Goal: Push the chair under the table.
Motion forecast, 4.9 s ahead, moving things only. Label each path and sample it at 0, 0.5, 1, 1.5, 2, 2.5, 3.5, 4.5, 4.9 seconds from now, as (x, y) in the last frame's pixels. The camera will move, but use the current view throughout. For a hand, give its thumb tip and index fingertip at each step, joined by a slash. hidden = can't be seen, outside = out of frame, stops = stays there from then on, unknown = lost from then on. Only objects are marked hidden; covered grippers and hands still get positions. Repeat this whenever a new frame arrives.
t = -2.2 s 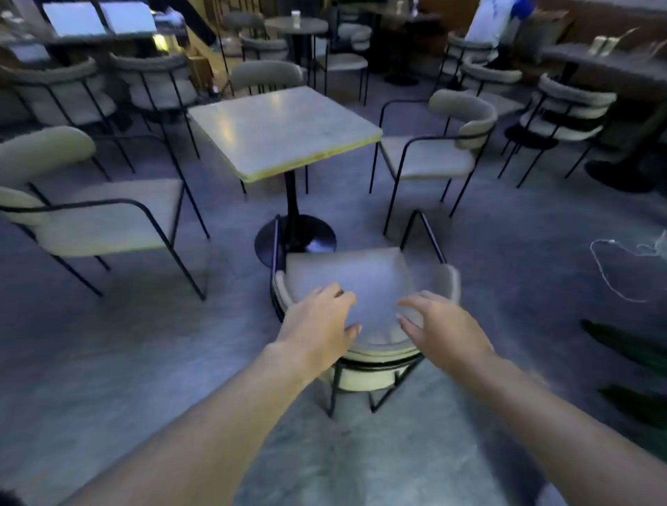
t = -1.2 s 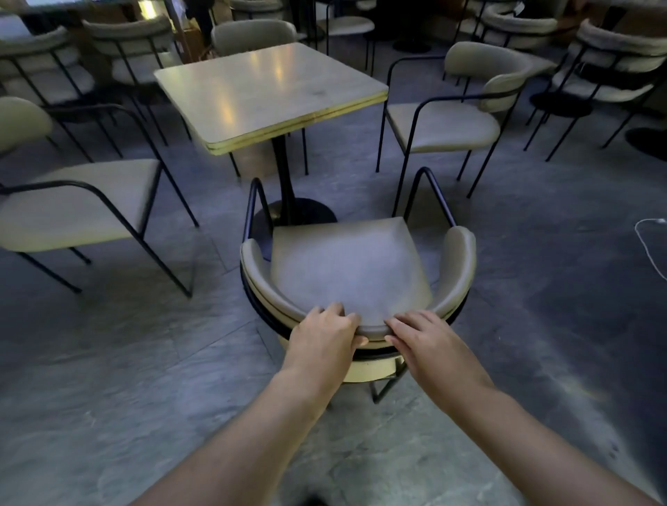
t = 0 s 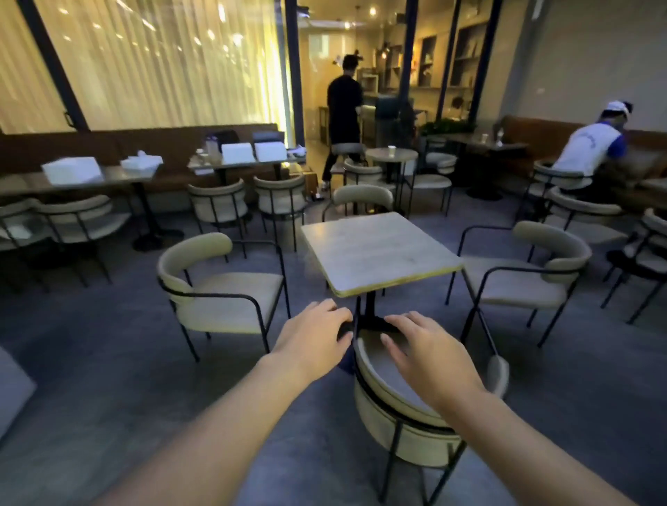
beige padded armchair with black frame: (224, 292) (224, 292) (224, 292) (224, 292) (224, 292) (224, 292) (224, 292) (210, 274) (211, 267)
left hand: (353, 328)/(352, 318) (112, 211)/(119, 202) (69, 163)/(72, 161) (24, 142)/(27, 141) (43, 132)/(47, 131) (89, 113)/(92, 112) (186, 144)/(192, 145) (171, 247)/(178, 249) (179, 248)/(184, 251)
right hand: (384, 337)/(386, 322) (144, 204)/(156, 203) (108, 156)/(114, 161) (61, 142)/(66, 147) (66, 129)/(71, 133) (104, 114)/(109, 118) (180, 152)/(182, 155) (164, 252)/(169, 253) (171, 253)/(175, 254)

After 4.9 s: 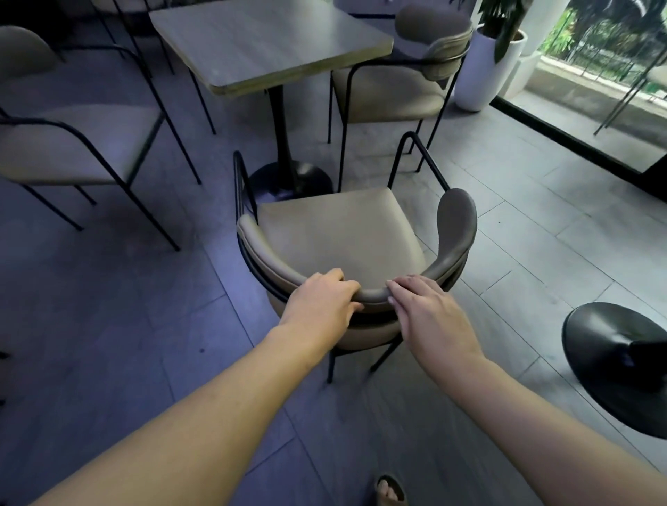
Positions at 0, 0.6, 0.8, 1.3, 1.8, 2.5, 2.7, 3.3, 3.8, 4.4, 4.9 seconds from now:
beige padded armchair with black frame: (349, 245) (343, 207) (341, 198) (341, 195) (343, 210) stops
left hand: (360, 298)/(352, 291) (346, 223)/(342, 219) (344, 208)/(341, 204) (345, 205)/(341, 186) outside outside outside outside outside outside outside
right hand: (396, 299)/(393, 285) (375, 220)/(374, 221) (372, 206)/(371, 209) (368, 202)/(367, 190) outside outside outside outside outside outside outside

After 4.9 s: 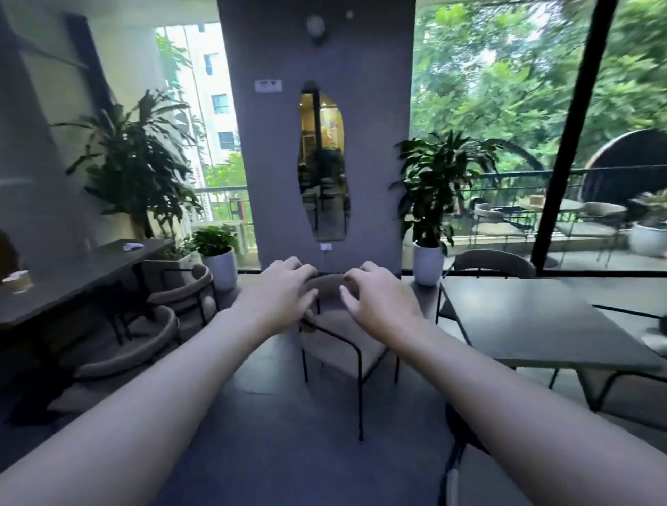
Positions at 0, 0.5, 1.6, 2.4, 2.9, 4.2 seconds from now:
beige padded armchair with black frame: (485, 478) (485, 478) outside (577, 505) outside outside
left hand: (317, 286)/(315, 271) (430, 341)/(434, 327) outside outside (521, 461)/(521, 450) (260, 210)/(260, 208)
right hand: (343, 285)/(347, 283) (459, 339)/(465, 335) outside outside (568, 488)/(571, 472) (285, 211)/(288, 210)

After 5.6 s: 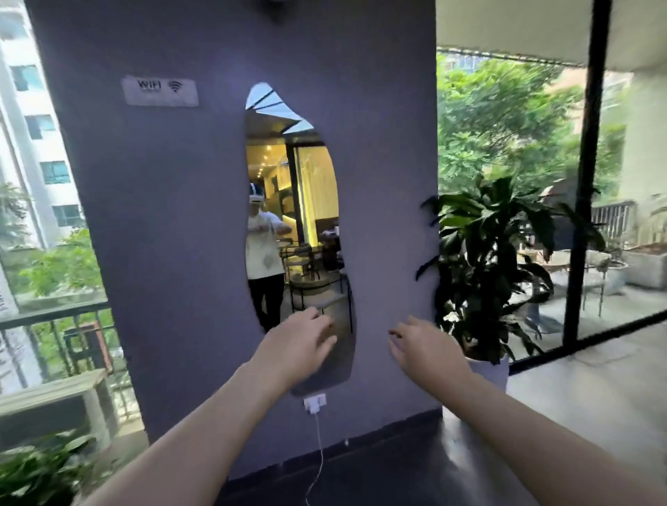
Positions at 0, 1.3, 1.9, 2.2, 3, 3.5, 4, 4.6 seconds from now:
left hand: (334, 335)/(330, 325) outside outside outside outside outside outside outside
right hand: (390, 341)/(396, 345) outside outside outside outside outside outside outside

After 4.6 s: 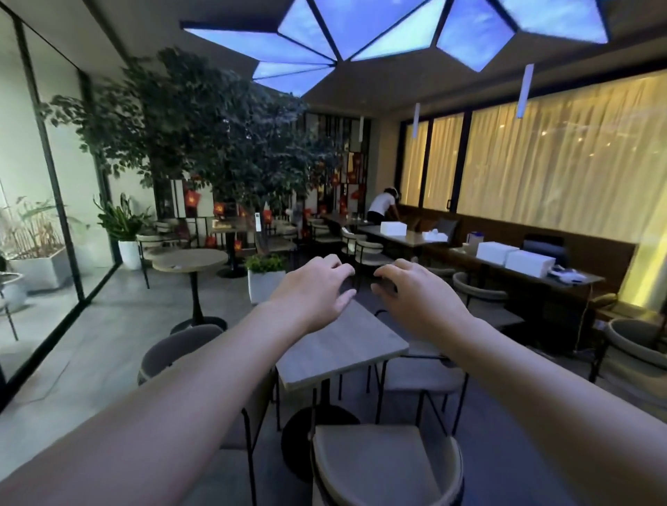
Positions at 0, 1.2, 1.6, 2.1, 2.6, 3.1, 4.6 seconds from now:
beige padded armchair with black frame: (384, 467) (388, 480) (404, 474) (408, 472) (405, 463) stops
left hand: (355, 287)/(352, 269) outside outside outside (481, 395)/(463, 392) (532, 309)/(516, 305) (463, 259)/(455, 260)
right hand: (375, 282)/(376, 272) outside outside (470, 501)/(468, 495) (496, 390)/(489, 379) (556, 305)/(549, 297) (474, 252)/(467, 251)

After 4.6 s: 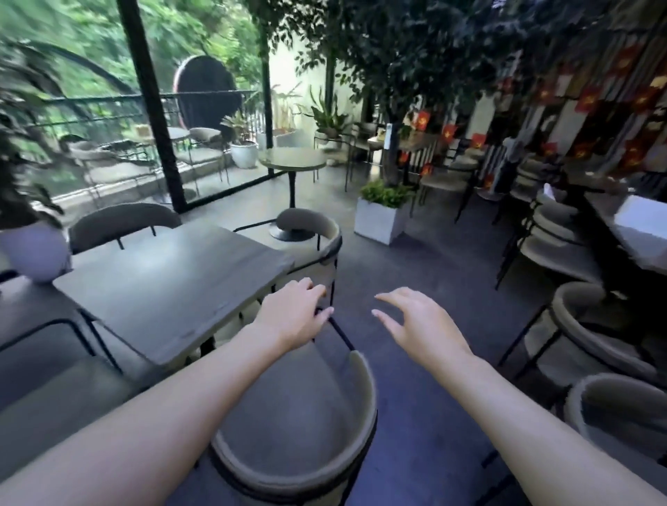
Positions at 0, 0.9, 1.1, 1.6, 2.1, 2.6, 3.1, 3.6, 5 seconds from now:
beige padded armchair with black frame: (297, 417) (297, 417) (297, 416) (302, 408) (321, 392) (316, 373) (328, 350) stops
left hand: (334, 307)/(322, 296) (350, 447)/(330, 446) (352, 468)/(330, 471) (357, 446)/(339, 456) (389, 402)/(378, 412) (380, 371)/(367, 382) (356, 298)/(343, 306) (370, 202)/(359, 205) (329, 153)/(325, 158)
right hand: (378, 312)/(378, 298) (361, 430)/(355, 421) (362, 451)/(355, 438) (366, 431)/(362, 424) (391, 390)/(385, 383) (380, 366)/(373, 361) (367, 291)/(359, 284) (386, 195)/(380, 191) (336, 148)/(330, 149)

